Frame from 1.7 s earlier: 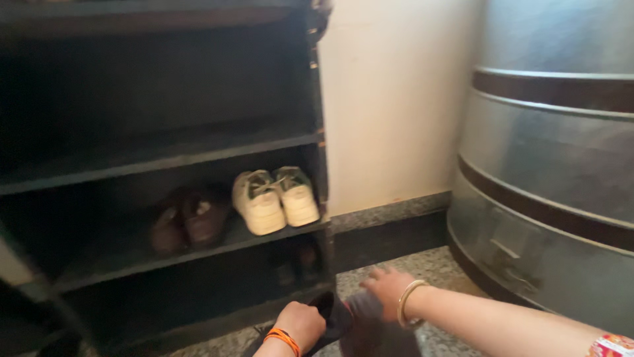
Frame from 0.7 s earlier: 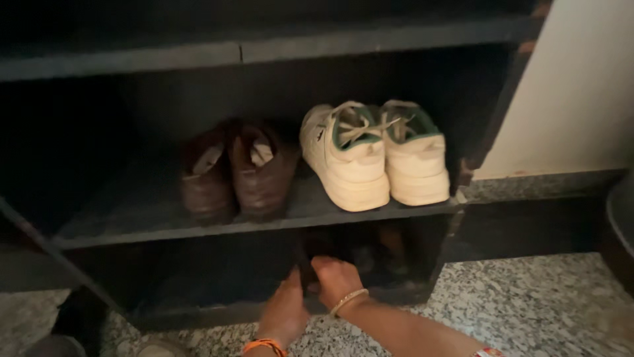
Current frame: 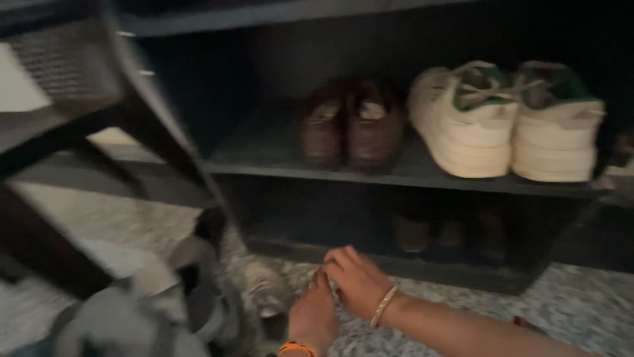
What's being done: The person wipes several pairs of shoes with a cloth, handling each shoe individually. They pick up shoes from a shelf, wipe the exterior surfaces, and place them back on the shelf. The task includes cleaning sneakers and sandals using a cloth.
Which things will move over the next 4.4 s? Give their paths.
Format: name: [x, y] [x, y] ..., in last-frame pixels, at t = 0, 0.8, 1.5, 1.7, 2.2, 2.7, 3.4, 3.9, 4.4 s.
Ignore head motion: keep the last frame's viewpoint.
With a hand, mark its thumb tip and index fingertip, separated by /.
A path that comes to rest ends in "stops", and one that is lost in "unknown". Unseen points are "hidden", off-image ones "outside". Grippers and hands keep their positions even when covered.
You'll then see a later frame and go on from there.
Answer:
black lace-up shoe: [209, 227] [209, 227] [209, 227] [209, 227] [209, 227] [237, 231] [229, 235] [232, 232] [222, 231]
left hand: [325, 306]/[318, 272] [240, 302]/[234, 284] [234, 270]/[212, 227] [237, 279]/[217, 254] [234, 251]/[237, 264] [228, 274]/[214, 268] [219, 271]/[216, 273] [223, 270]/[207, 262] [218, 275]/[200, 263]
right hand: [346, 288]/[327, 272] [250, 305]/[242, 286] [221, 245]/[223, 226] [212, 252]/[210, 226] [217, 257]/[219, 240] [250, 273]/[248, 254] [219, 281]/[220, 257] [232, 260]/[232, 249] [241, 236]/[237, 231]

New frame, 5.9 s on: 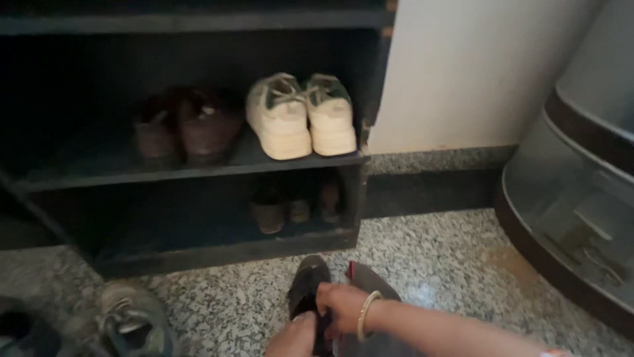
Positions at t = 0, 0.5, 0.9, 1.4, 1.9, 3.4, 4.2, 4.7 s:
black lace-up shoe: [309, 293] [305, 303] [304, 299] [331, 272] hidden [379, 273] [417, 268] [386, 254]
grey cloth with pink trim: [369, 297] [370, 310] [366, 307] [481, 206] [437, 237] [518, 319] [542, 185] outside
left hand: [324, 350]/[312, 316] [311, 342]/[308, 332] [307, 341]/[304, 339] [332, 251]/[309, 248] [318, 177]/[360, 191] [373, 233]/[371, 242] [402, 212]/[404, 211] [366, 205]/[366, 207]
right hand: [331, 333]/[325, 312] [360, 342]/[360, 283] [375, 321]/[375, 273] [486, 186]/[495, 136] [420, 285]/[380, 223] [502, 241]/[471, 201] [528, 204]/[512, 147] [473, 319]/[464, 316]

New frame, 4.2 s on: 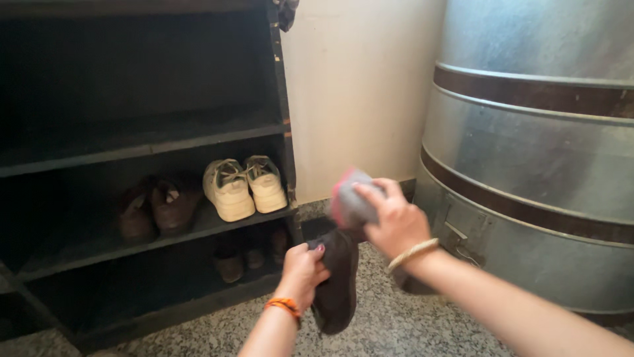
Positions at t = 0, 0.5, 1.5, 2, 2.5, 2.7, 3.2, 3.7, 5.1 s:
black lace-up shoe: [336, 281] [316, 275] [331, 280] [311, 291] [334, 290] [333, 280] [336, 258] [320, 265] [306, 266]
grey cloth with pink trim: [367, 218] [388, 331] [411, 272] [381, 316] [366, 330] [370, 321] [389, 320] [366, 330] [377, 311]
left hand: [321, 244]/[322, 243] [297, 243]/[298, 244] [332, 253]/[333, 256] [307, 260]/[310, 262] [331, 281]/[331, 279] [326, 286]/[325, 285] [316, 250]/[323, 252] [298, 245]/[304, 249] [323, 251]/[325, 250]
right hand: [374, 228]/[357, 198] [370, 307]/[366, 307] [393, 238]/[378, 224] [389, 280]/[375, 261] [362, 316]/[328, 282] [362, 302]/[346, 281] [359, 288]/[353, 272] [338, 305]/[322, 286] [355, 291]/[361, 234]

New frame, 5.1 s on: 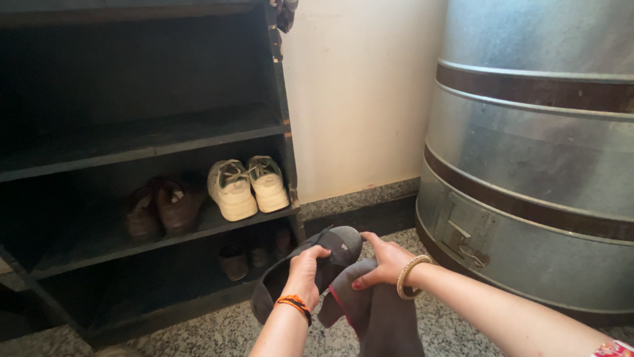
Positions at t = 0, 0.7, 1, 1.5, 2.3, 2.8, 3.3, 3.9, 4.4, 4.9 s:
black lace-up shoe: [309, 263] [312, 266] [315, 267] [309, 269] [320, 261] [300, 273] [310, 266] [301, 255] [313, 267] [310, 258]
grey cloth with pink trim: [379, 307] [383, 311] [388, 310] [389, 309] [386, 304] [337, 222] [412, 262] [428, 316] [360, 285] [370, 290]
left hand: [326, 248]/[328, 247] [338, 242]/[342, 242] [338, 237]/[342, 236] [348, 260]/[352, 259] [330, 248]/[329, 251] [317, 249]/[321, 248] [319, 247]/[318, 256] [296, 243]/[300, 251] [334, 239]/[328, 246] [329, 232]/[327, 240]
right hand: [357, 288]/[364, 232] [360, 289]/[367, 229] [364, 288]/[360, 220] [365, 293]/[357, 230] [365, 275]/[369, 228] [348, 246]/[332, 216] [399, 230]/[387, 199] [407, 279]/[396, 266] [350, 239]/[381, 221] [359, 234]/[379, 229]

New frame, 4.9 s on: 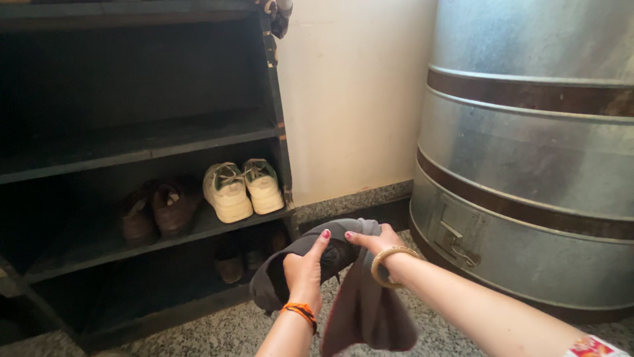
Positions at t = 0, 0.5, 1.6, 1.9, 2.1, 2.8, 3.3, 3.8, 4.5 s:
black lace-up shoe: [305, 261] [306, 257] [286, 261] [297, 254] [289, 262] [301, 269] [308, 270] [311, 262] [280, 255]
grey cloth with pink trim: [366, 293] [362, 287] [343, 281] [379, 270] [340, 224] [324, 238] [339, 240] [405, 306] [386, 329]
left hand: [324, 235]/[322, 243] [326, 232]/[321, 238] [293, 239]/[299, 249] [291, 234]/[302, 243] [299, 234]/[311, 248] [327, 259]/[327, 251] [316, 251]/[324, 262] [297, 245]/[301, 250] [292, 250]/[284, 261]
right hand: [354, 237]/[374, 232] [355, 234]/[371, 228] [352, 297]/[338, 279] [381, 222]/[378, 192] [350, 259]/[341, 224] [357, 259]/[338, 230] [349, 256]/[332, 222] [387, 267]/[382, 250] [393, 303]/[366, 288]

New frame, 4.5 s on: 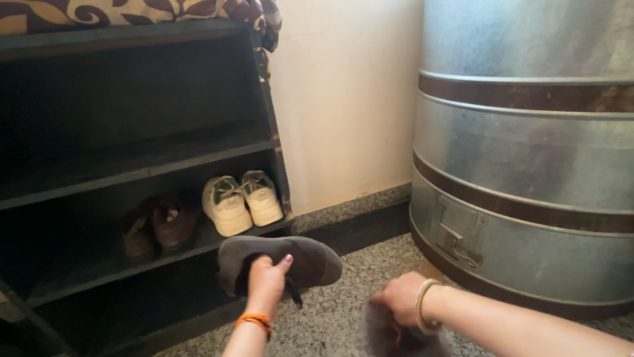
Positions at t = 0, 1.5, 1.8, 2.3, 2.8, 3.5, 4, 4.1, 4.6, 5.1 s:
black lace-up shoe: [281, 263] [313, 253] [314, 261] [300, 259] [314, 265] [306, 250] [295, 246] [294, 241] [296, 257] [301, 274]
grey cloth with pink trim: [391, 332] [391, 300] [346, 226] [400, 273] [375, 265] [402, 294] [352, 337] [365, 322] [329, 290] [335, 220]
left hand: [293, 257]/[286, 269] [287, 246]/[295, 246] [307, 241]/[316, 248] [287, 244]/[296, 249] [306, 246]/[315, 260] [284, 247]/[291, 244] [285, 247]/[286, 242] [282, 245]/[285, 239] [293, 247]/[297, 244] [319, 254]/[319, 248]
right hand: [396, 305]/[369, 291] [384, 268]/[377, 256] [351, 231]/[352, 194] [378, 230]/[375, 204] [376, 230]/[366, 201] [385, 250]/[379, 228] [363, 320]/[346, 301] [369, 291]/[357, 274] [339, 303]/[324, 273] [353, 241]/[339, 209]

